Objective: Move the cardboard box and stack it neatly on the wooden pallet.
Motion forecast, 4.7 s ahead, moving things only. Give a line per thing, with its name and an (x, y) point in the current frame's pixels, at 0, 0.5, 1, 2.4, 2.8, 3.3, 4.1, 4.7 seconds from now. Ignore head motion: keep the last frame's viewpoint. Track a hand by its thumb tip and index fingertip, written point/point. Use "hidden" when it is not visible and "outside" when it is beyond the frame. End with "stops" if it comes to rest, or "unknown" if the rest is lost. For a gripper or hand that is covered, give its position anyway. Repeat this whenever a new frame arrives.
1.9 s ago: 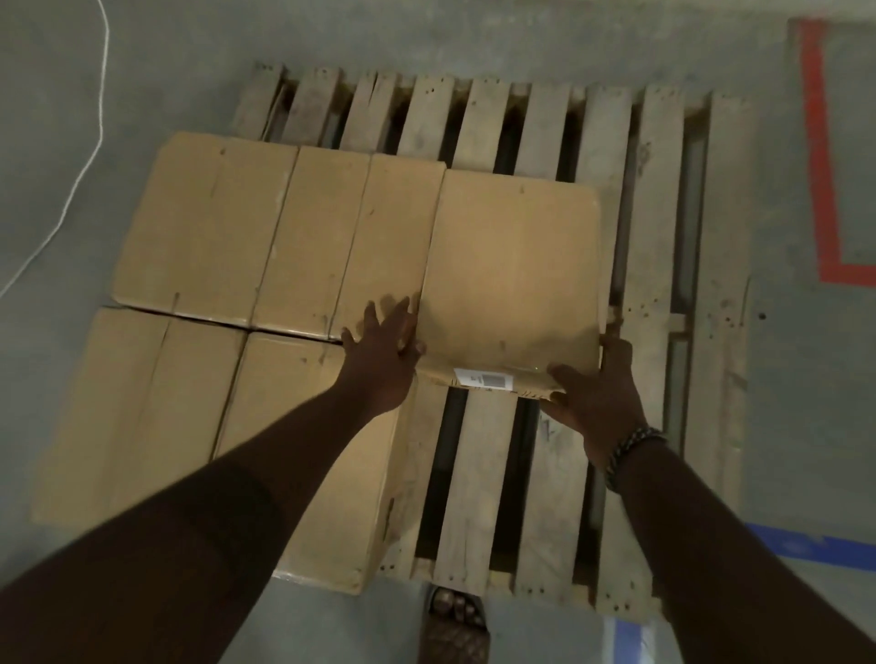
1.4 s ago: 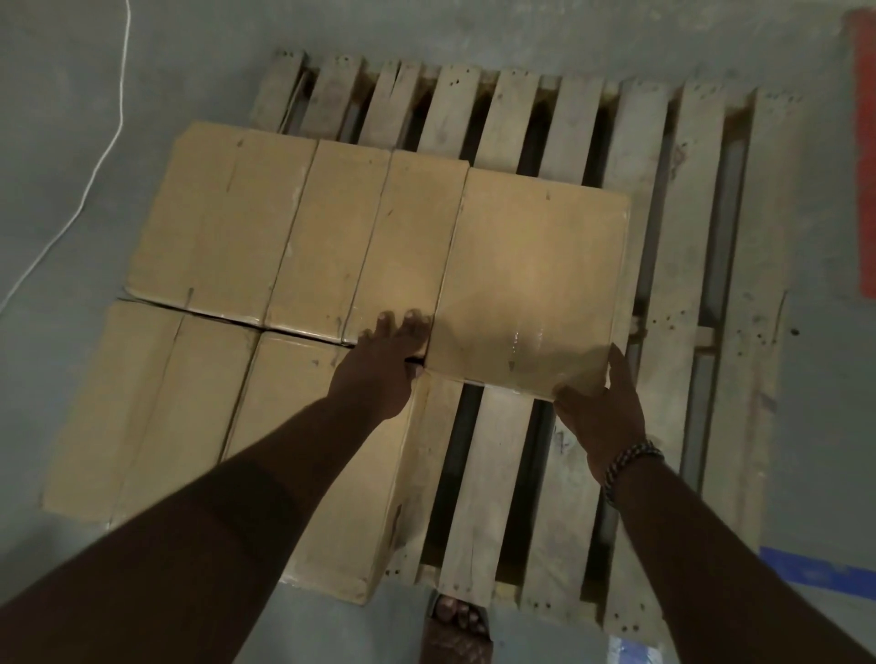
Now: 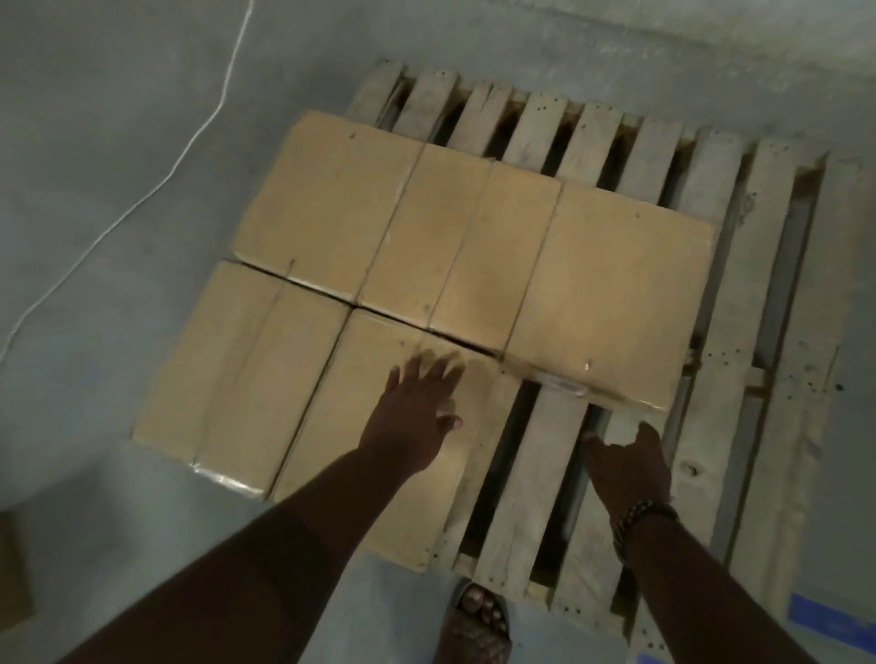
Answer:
cardboard box with two barcode labels: hidden outside outside outside outside outside outside (581, 569)
left hand: (455, 422)/(457, 360) (87, 617)/(93, 573) outside outside outside unknown
right hand: (581, 431)/(634, 422) (109, 616)/(120, 584) outside outside outside unknown

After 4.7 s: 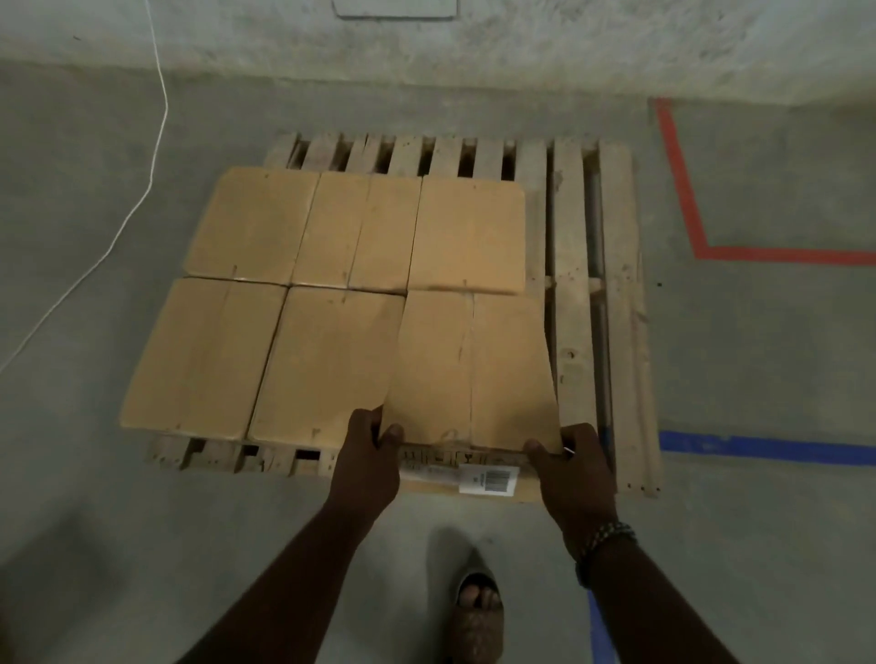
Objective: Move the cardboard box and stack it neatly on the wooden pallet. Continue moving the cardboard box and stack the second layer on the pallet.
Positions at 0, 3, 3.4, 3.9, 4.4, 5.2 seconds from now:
cardboard box with two barcode labels: (472, 383) (460, 366) stops
left hand: (393, 426)/(388, 422) (246, 418)/(259, 423) (250, 420)/(262, 421) (235, 427)/(256, 437) (200, 496)/(218, 497) outside
right hand: (529, 440)/(547, 439) (372, 429)/(388, 440) (364, 426)/(380, 439) (364, 460)/(370, 457) (378, 469)/(394, 460) outside

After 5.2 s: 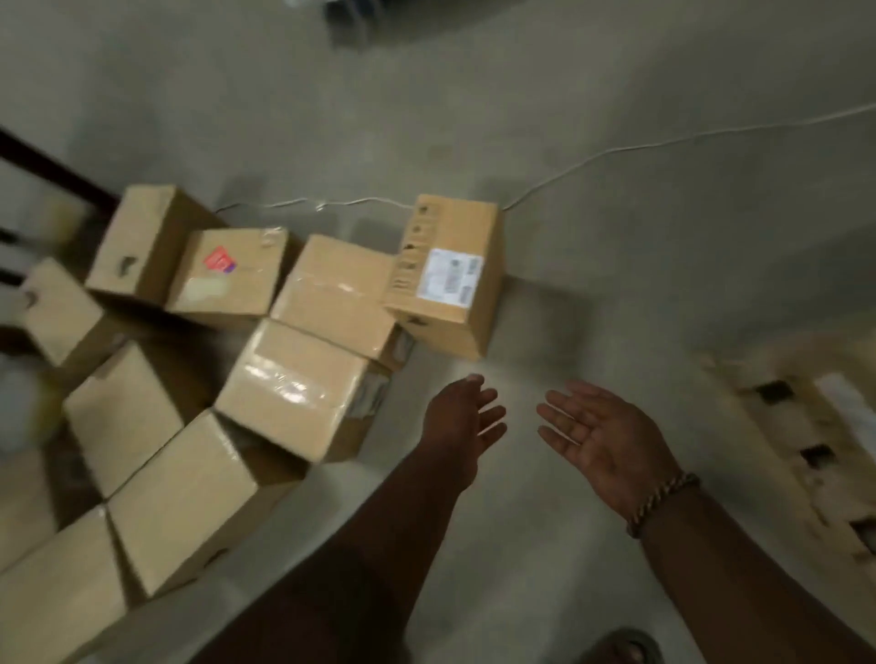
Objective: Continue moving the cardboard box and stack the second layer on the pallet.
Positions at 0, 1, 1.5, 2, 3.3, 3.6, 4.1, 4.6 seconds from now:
cardboard box with large shipping label: (199, 500) (199, 500) (194, 504) (115, 522) hidden outside outside outside
left hand: (481, 381)/(490, 382) (187, 516)/(205, 518) (221, 497)/(231, 500) (20, 585)/(4, 595) unknown
right hand: (573, 403)/(565, 391) (163, 454)/(184, 437) (197, 446)/(194, 422) (91, 448)/(102, 430) unknown

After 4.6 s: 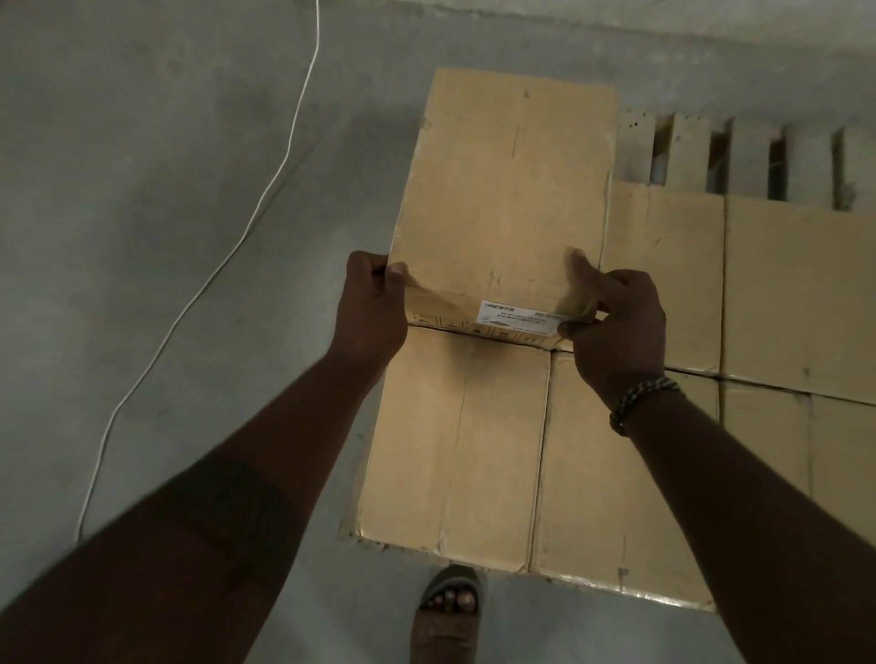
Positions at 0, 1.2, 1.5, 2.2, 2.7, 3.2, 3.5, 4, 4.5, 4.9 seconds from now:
left hand: (396, 264)/(391, 272) (392, 267)/(387, 274) (393, 270)/(386, 279) (244, 636)/(253, 591) outside outside outside outside outside unknown
right hand: (569, 329)/(583, 255) (567, 326)/(583, 255) (570, 327)/(584, 257) (391, 616)/(402, 556) outside outside outside outside outside unknown

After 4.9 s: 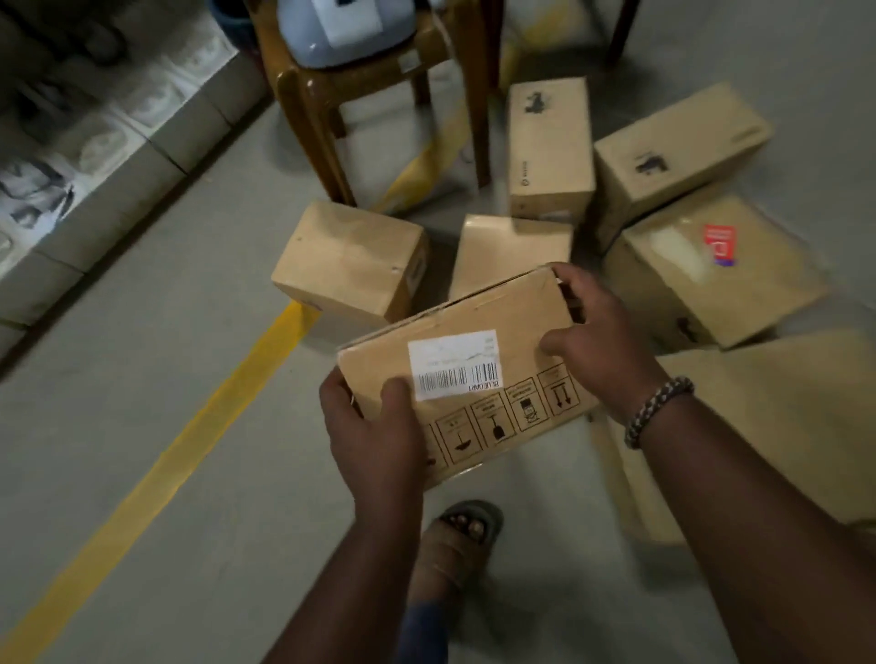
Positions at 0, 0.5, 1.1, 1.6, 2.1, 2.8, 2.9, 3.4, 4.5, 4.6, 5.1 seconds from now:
taped cardboard box with small label: (463, 376) outside hidden hidden hidden hidden hidden hidden outside outside outside
left hand: (402, 381)/(366, 357) outside unknown
right hand: (553, 346)/(552, 275) outside unknown

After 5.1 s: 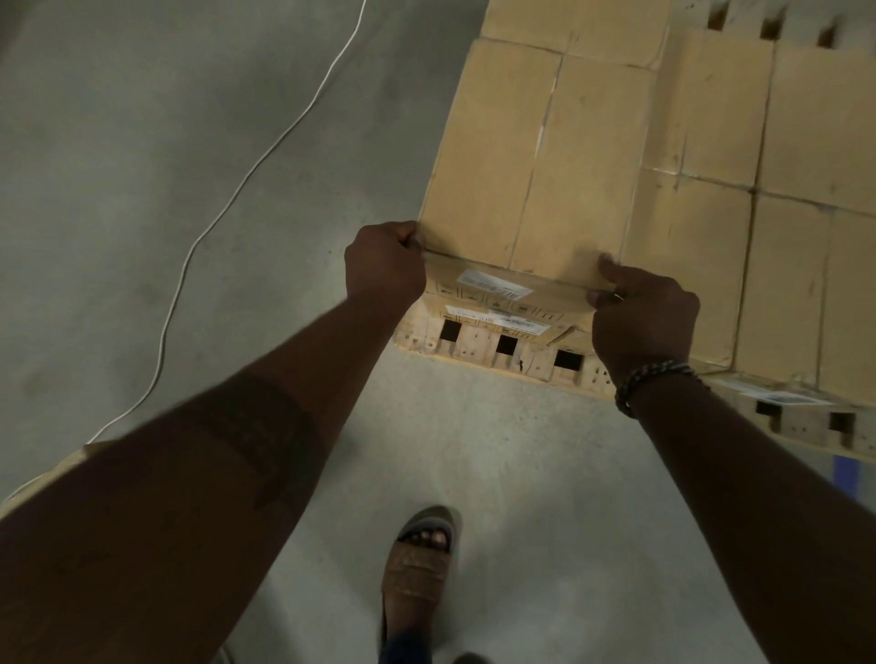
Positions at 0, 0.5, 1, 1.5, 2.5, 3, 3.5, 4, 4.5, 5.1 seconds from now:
taped cardboard box with small label: (535, 174) (518, 189) stops
left hand: (412, 241)/(424, 245) (400, 286)/(392, 271) (142, 621)/(173, 586) outside outside outside outside outside outside outside
right hand: (607, 291)/(612, 258) (569, 331)/(583, 297) (200, 611)/(194, 562) outside outside outside outside outside outside outside

